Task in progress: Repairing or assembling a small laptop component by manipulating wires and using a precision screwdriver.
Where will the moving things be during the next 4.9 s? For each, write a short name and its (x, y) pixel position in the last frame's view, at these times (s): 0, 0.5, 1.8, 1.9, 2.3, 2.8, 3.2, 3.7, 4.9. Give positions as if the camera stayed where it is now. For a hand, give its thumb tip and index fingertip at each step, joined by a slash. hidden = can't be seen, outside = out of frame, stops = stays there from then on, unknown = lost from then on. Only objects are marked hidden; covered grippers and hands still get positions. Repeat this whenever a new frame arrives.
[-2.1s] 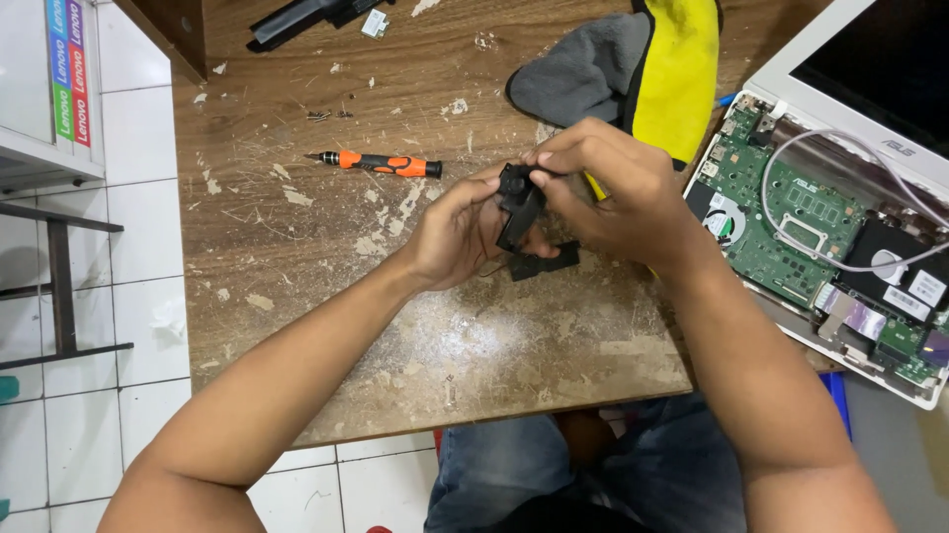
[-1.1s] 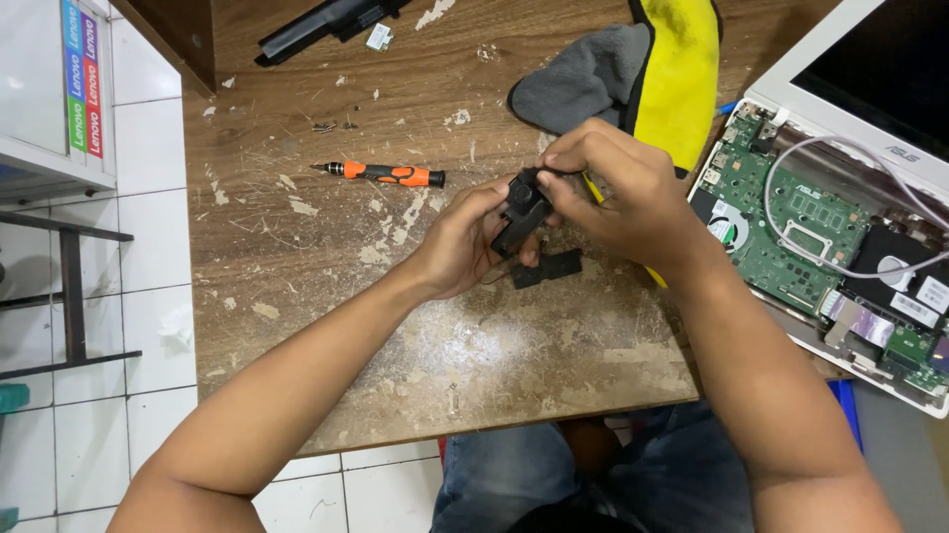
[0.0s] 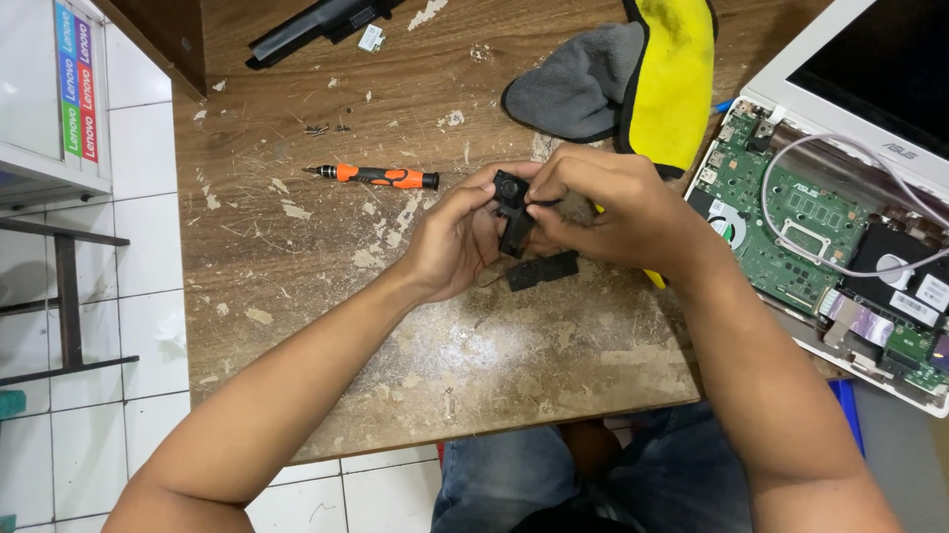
small black strip: (543, 203) (544, 187) (539, 206) (546, 198) (550, 182) (549, 186) (550, 174) (548, 183) (561, 166)
right hand: (526, 209)/(536, 208) (528, 191)/(540, 193) (517, 214)/(532, 208) (523, 201)/(536, 199) (532, 187)/(546, 182) (531, 191)/(544, 190) (543, 176)/(553, 180) (528, 186)/(541, 184) (551, 171)/(562, 172)

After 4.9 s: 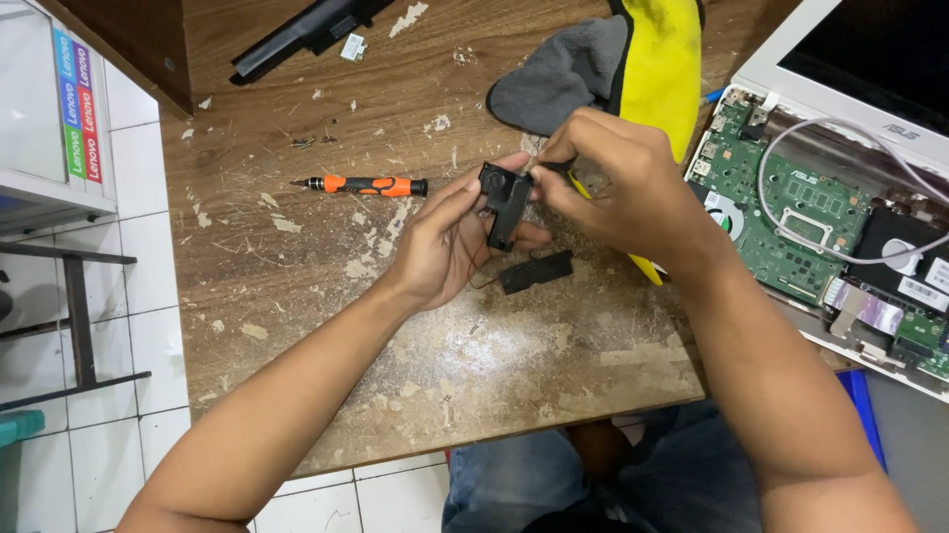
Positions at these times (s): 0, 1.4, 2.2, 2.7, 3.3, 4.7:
small black strip: (546, 167) (540, 171) (550, 199) (551, 162) (549, 188) (532, 193)
left hand: (473, 184)/(524, 154) (481, 187)/(486, 155) (489, 187)/(483, 163) (506, 201)/(510, 178) (503, 195)/(504, 171) (511, 208)/(496, 163)
right hand: (537, 173)/(547, 173) (527, 178)/(543, 175) (527, 213)/(538, 201) (539, 161)/(558, 158) (524, 194)/(540, 194) (578, 133)/(609, 121)

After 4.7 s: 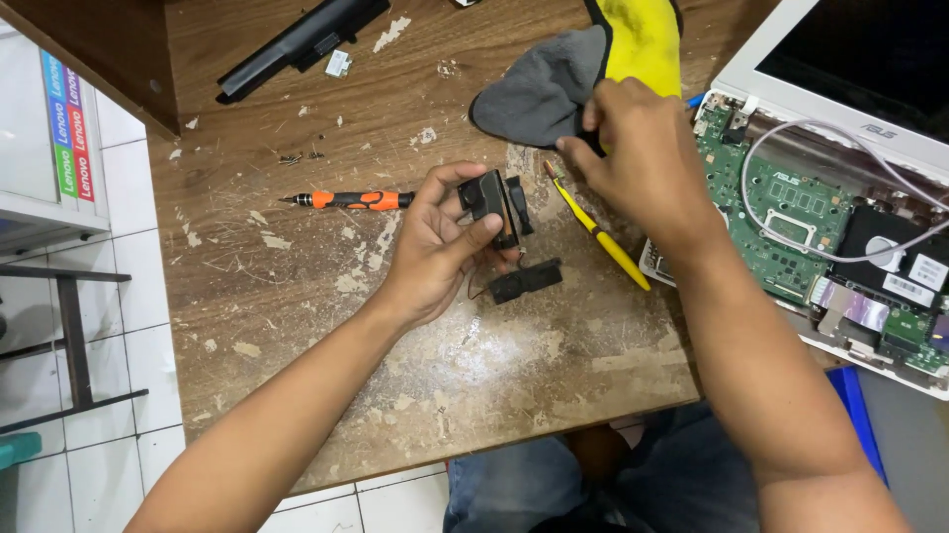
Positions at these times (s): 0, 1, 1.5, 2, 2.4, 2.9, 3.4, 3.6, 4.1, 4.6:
black laptop speaker module: (491, 204) (483, 204) (481, 197) (485, 196) (488, 197) (488, 199) (484, 195) stops
yellow and grey microfiber cloth: (593, 71) (582, 58) (535, 96) (534, 102) stops
left hand: (496, 222)/(480, 177) (494, 221)/(478, 175) (487, 213)/(471, 167) (483, 209)/(475, 161) (487, 210)/(481, 163) (484, 209)/(479, 168) (479, 208)/(473, 165) (487, 211)/(481, 167) (476, 203)/(467, 160) (483, 206)/(474, 163)
right hand: (561, 144)/(591, 132) (538, 105)/(555, 107) (503, 182)/(529, 183) (510, 167)/(510, 157) (505, 181)/(491, 182) (505, 192)/(499, 196) (503, 195)/(498, 203) (502, 188)/(490, 191) (510, 214)/(494, 218) (504, 201)/(490, 205)

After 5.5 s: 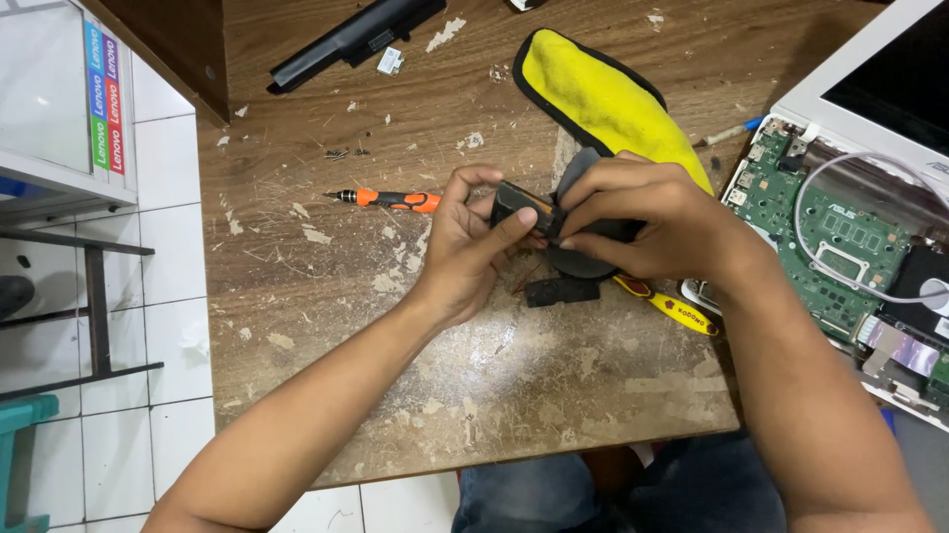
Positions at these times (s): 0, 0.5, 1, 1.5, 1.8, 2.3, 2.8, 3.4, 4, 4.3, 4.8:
black laptop speaker module: (525, 210) (525, 211) (524, 212) (529, 217) (525, 219) (524, 219) (528, 222) (528, 216) (533, 218) (538, 226) (528, 214)
left hand: (527, 213)/(502, 179) (525, 213)/(529, 192) (527, 212)/(532, 193) (531, 218)/(539, 199) (533, 219)/(540, 202) (533, 218)/(538, 201) (537, 225)/(541, 199) (540, 220)/(532, 195) (550, 235)/(534, 196) (553, 244)/(537, 202) (538, 221)/(521, 191)
right hand: (564, 239)/(561, 238) (562, 222)/(555, 222) (560, 208)/(557, 212) (572, 196)/(570, 196) (582, 180)/(582, 181) (571, 196)/(569, 198) (566, 210)/(550, 212) (577, 224)/(567, 226) (565, 231)/(557, 234) (563, 232)/(558, 236) (568, 253)/(566, 261)

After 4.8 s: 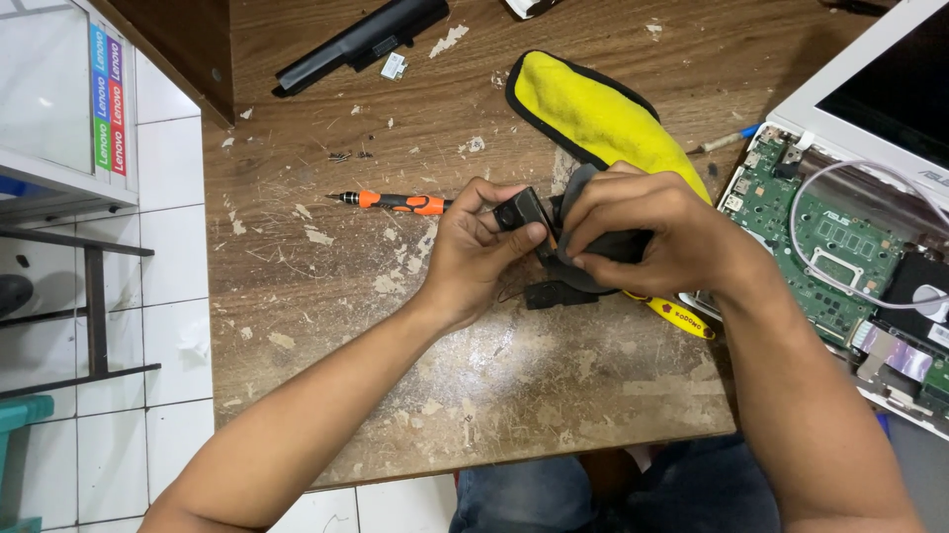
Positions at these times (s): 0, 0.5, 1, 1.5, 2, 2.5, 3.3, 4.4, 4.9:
black laptop speaker module: (528, 218) (538, 230) (546, 243) (547, 239) (538, 216) (545, 222) (539, 214) (541, 214) (549, 237)
left hand: (538, 225)/(522, 195) (554, 248)/(537, 212) (565, 263)/(547, 225) (560, 257)/(554, 216) (546, 236)/(543, 216) (555, 244)/(548, 198) (543, 229)/(534, 189) (544, 229)/(536, 188) (565, 254)/(566, 207)
right hand: (568, 257)/(566, 264) (564, 246)/(560, 247) (561, 219)/(556, 223) (570, 210)/(563, 210) (577, 237)/(573, 240) (573, 244)/(569, 250) (573, 266)/(573, 265) (576, 256)/(577, 255) (582, 212)/(582, 212)

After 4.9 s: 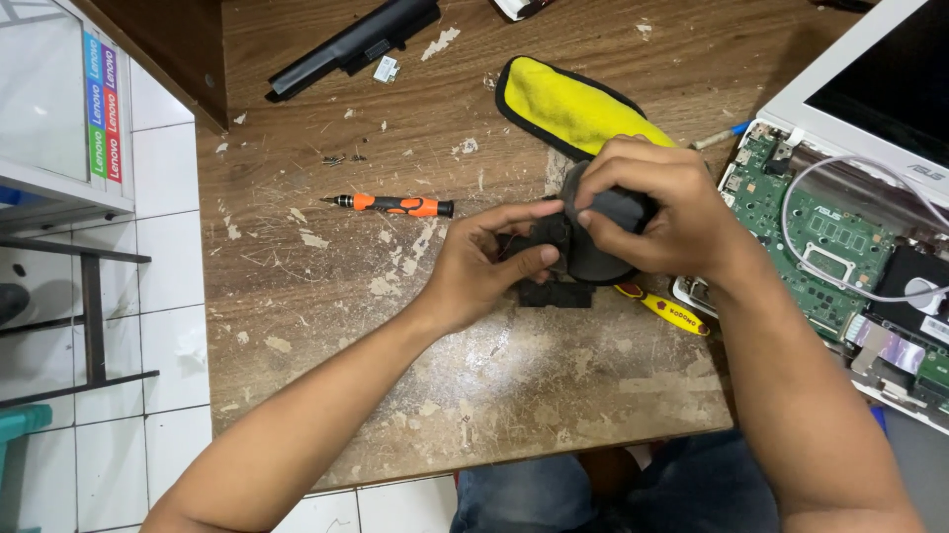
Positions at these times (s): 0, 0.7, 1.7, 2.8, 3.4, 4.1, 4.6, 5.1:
black laptop speaker module: (543, 237) (521, 224) (534, 224) stops
left hand: (559, 253)/(559, 206) (539, 237)/(535, 230) (543, 231)/(545, 228) (545, 239)/(552, 217) (540, 233)/(541, 202) (545, 235)/(538, 210) (544, 233)/(537, 210) (546, 241)/(540, 212)
right hand: (574, 211)/(574, 211) (567, 230)/(563, 231) (559, 230)/(551, 238) (560, 241)/(553, 247) (550, 231)/(538, 235) (549, 230)/(541, 232) (550, 231)/(544, 234) (558, 245)/(552, 250)

